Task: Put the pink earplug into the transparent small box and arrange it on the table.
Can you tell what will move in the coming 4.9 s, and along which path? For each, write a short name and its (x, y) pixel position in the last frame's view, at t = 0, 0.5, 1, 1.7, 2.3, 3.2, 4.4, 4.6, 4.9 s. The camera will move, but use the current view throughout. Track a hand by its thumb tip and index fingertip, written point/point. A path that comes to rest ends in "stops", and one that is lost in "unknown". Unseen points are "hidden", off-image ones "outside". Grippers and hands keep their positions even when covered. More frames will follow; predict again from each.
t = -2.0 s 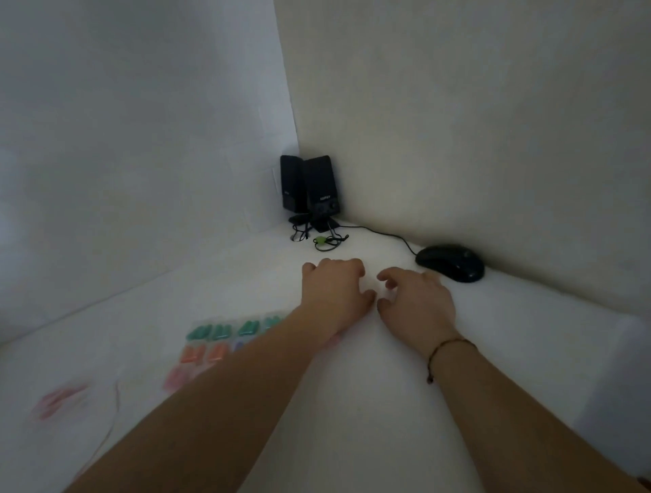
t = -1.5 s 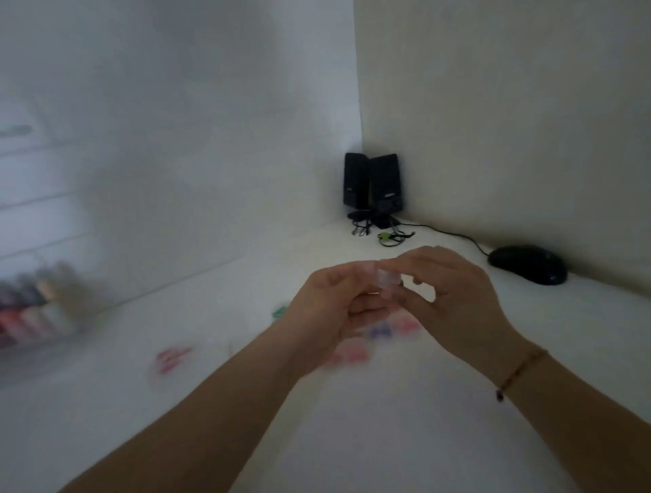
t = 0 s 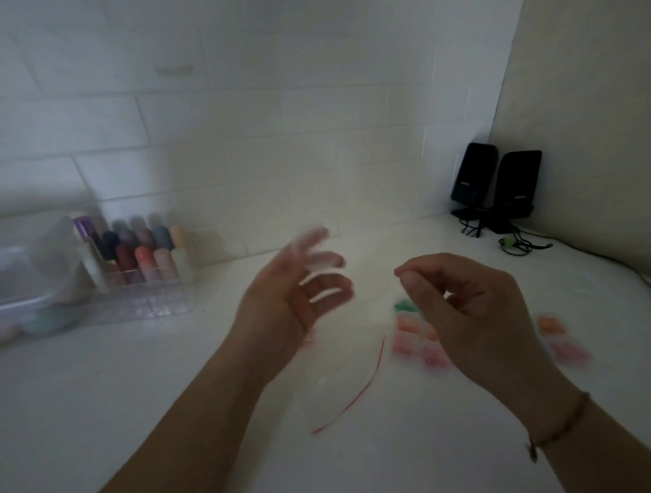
small transparent box: (313, 249) (267, 276) (295, 289) (306, 300) (288, 292) (334, 287) (300, 279) (319, 275) (349, 291)
clear zip plastic bag: (341, 376) (329, 354) (334, 368) (341, 356) (349, 363) (358, 398) (355, 356) (364, 370) (364, 370)
pink foam earplug: hidden hidden hidden hidden (382, 371) (332, 297) (294, 289) (310, 285) (342, 304)
pink foam earplug: hidden hidden hidden hidden (327, 354) (327, 354) (361, 348) (386, 288) (353, 295)
left hand: (308, 246)/(329, 235) (298, 286)/(281, 259) (320, 323)/(302, 274) (330, 330)/(339, 305) (310, 317)/(302, 290) (326, 260)/(359, 278) (288, 252)/(314, 269) (302, 245)/(341, 265) (335, 259)/(376, 277)
right hand: (402, 278)/(393, 283) (331, 390)/(308, 358) (315, 392)/(307, 354) (324, 365)/(345, 371) (381, 370)/(382, 370) (345, 293)/(345, 294) (362, 365)/(361, 351) (401, 295)/(397, 295) (363, 303)/(354, 299)

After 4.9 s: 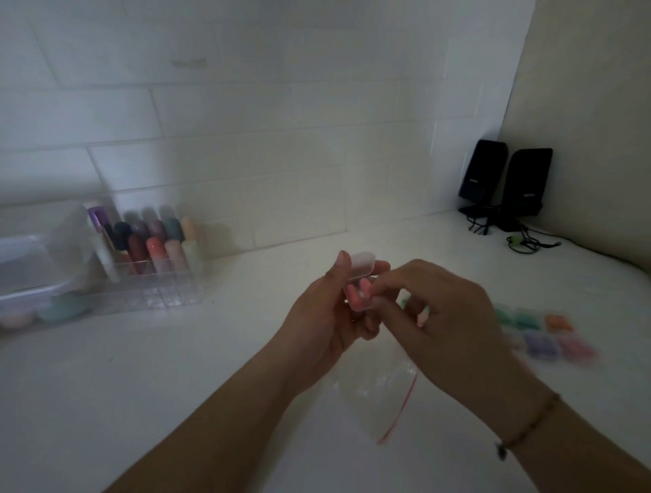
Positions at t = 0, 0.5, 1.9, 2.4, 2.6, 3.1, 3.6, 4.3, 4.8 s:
small transparent box: (359, 285) (373, 294) hidden (551, 373) stops
small transparent box: hidden hidden (628, 287) (607, 295) (646, 271) (476, 291) (329, 309) (282, 279) (284, 294)
clear zip plastic bag: (374, 386) (374, 386) (374, 386) (374, 386) (374, 386) (374, 386) (374, 386) (374, 386) (351, 356)
pink foam earplug: (353, 297) (368, 297) hidden hidden hidden hidden hidden hidden hidden
pink foam earplug: (365, 288) (380, 293) hidden hidden hidden hidden hidden hidden hidden
left hand: (347, 251)/(386, 271) (378, 294)/(374, 257) (610, 352)/(577, 324) (617, 307)/(588, 285) (628, 255)/(613, 272) (483, 287)/(497, 282) (331, 307)/(366, 308) (301, 301)/(298, 277) (307, 325)/(303, 282)
right hand: (375, 295)/(366, 292) (415, 264)/(407, 270) (606, 312)/(609, 315) (596, 296)/(591, 274) (634, 277)/(625, 256) (490, 308)/(468, 268) (338, 310)/(338, 300) (381, 392)/(368, 394) (345, 379)/(352, 384)

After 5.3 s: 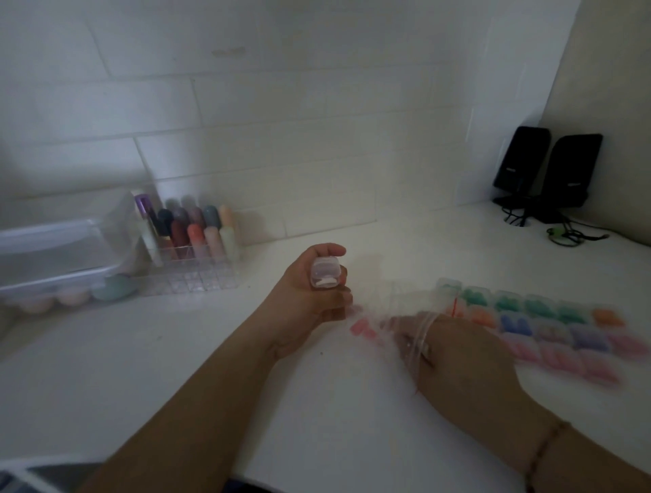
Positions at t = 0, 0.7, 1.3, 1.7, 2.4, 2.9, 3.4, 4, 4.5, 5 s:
small transparent box: (325, 272) (335, 286) (327, 285) (318, 275) (365, 290) (370, 308) (358, 292) (327, 276) (351, 283) (352, 284)
clear zip plastic bag: (397, 330) (395, 349) (396, 340) (419, 344) (528, 387) (528, 387) (464, 311) (423, 295) (419, 304) (418, 300)
pink foam earplug: hidden hidden hidden (429, 357) (376, 288) (366, 318) hidden hidden (344, 289) (346, 290)
pink foam earplug: hidden hidden (360, 341) (374, 360) (463, 416) (463, 416) (419, 343) (371, 293) (390, 310) (392, 310)
left hand: (351, 303)/(349, 255) (359, 317)/(359, 273) (347, 314)/(349, 273) (341, 285)/(335, 267) (362, 255)/(396, 284) (387, 295)/(400, 296) (383, 286)/(382, 279) (363, 293)/(353, 256) (378, 309)/(376, 255) (381, 310)/(378, 257)
right hand: (394, 335)/(374, 326) (379, 355)/(371, 358) (392, 349)/(387, 343) (422, 355)/(421, 354) (372, 304)/(376, 300) (547, 258)/(545, 285) (483, 273)/(488, 306) (483, 329)/(426, 276) (405, 312)/(405, 301) (409, 321)/(397, 319)

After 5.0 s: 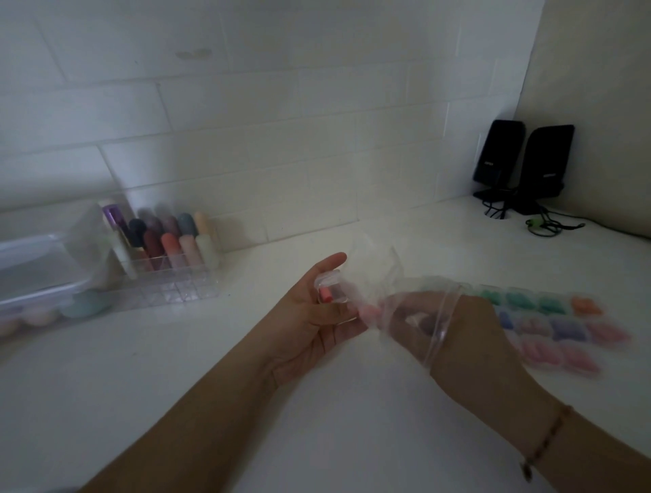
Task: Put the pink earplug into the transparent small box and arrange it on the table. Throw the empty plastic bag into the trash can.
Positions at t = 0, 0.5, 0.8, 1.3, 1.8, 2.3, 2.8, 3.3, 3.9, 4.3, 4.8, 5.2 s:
small transparent box: (331, 288) (314, 280) (290, 279) (297, 282) (353, 300) (361, 313) (386, 308) (573, 312) (630, 366) stops
clear zip plastic bag: (399, 300) (399, 296) (364, 307) (371, 297) (371, 297) (371, 297) (371, 297) (371, 297) (371, 297) (374, 319) (397, 300) (397, 299)
pink foam earplug: (325, 294) (307, 287) (285, 288) (289, 288) (348, 313) (353, 319) (380, 313) (574, 316) hidden hidden hidden hidden
pink foam earplug: (370, 313) (385, 306) (410, 335) (414, 285) (374, 305) (366, 311) (395, 309) (643, 322) hidden hidden hidden hidden
left hand: (361, 313)/(358, 258) (340, 303)/(331, 251) (320, 294)/(297, 251) (302, 252)/(313, 256) (355, 285)/(380, 288) (360, 281)/(392, 294) (397, 332)/(384, 274) (464, 386)/(469, 379) (458, 266)/(445, 248) (355, 290)/(343, 310) (345, 297)/(338, 346) (351, 277)/(347, 297)
right hand: (389, 323)/(378, 321) (384, 311)/(394, 314) (404, 334)/(420, 342) (429, 288)/(415, 286) (378, 317)/(365, 307) (398, 321)/(383, 318) (384, 300)/(387, 303) (580, 301)/(569, 299) outside (475, 358)/(455, 350) (483, 268)/(463, 276) (498, 268)/(453, 275)

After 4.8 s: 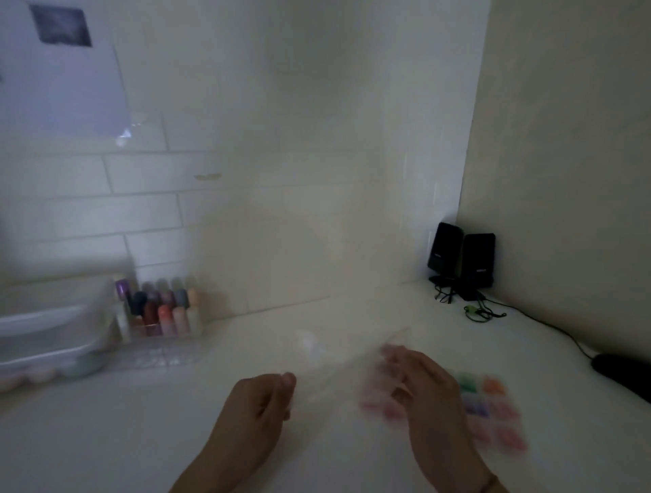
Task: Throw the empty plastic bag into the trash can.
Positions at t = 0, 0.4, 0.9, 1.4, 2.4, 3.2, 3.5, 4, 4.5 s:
clear zip plastic bag: (341, 374) (340, 373) (349, 377) (340, 374) (369, 402) (339, 394) (347, 389) (353, 382) outside
left hand: (285, 372)/(285, 411) (297, 355)/(295, 371) (307, 376)/(302, 345) (306, 404)/(308, 350) (319, 390)/(282, 326) (307, 397)/(310, 379) (319, 401)/(313, 380) (335, 380)/(343, 368) outside
right hand: (393, 353)/(380, 358) (385, 357)/(371, 358) (391, 366)/(396, 345) (391, 372)/(400, 345) (403, 363)/(377, 363) (369, 394)/(366, 377) (369, 389)/(376, 387) (370, 388)/(370, 373) outside

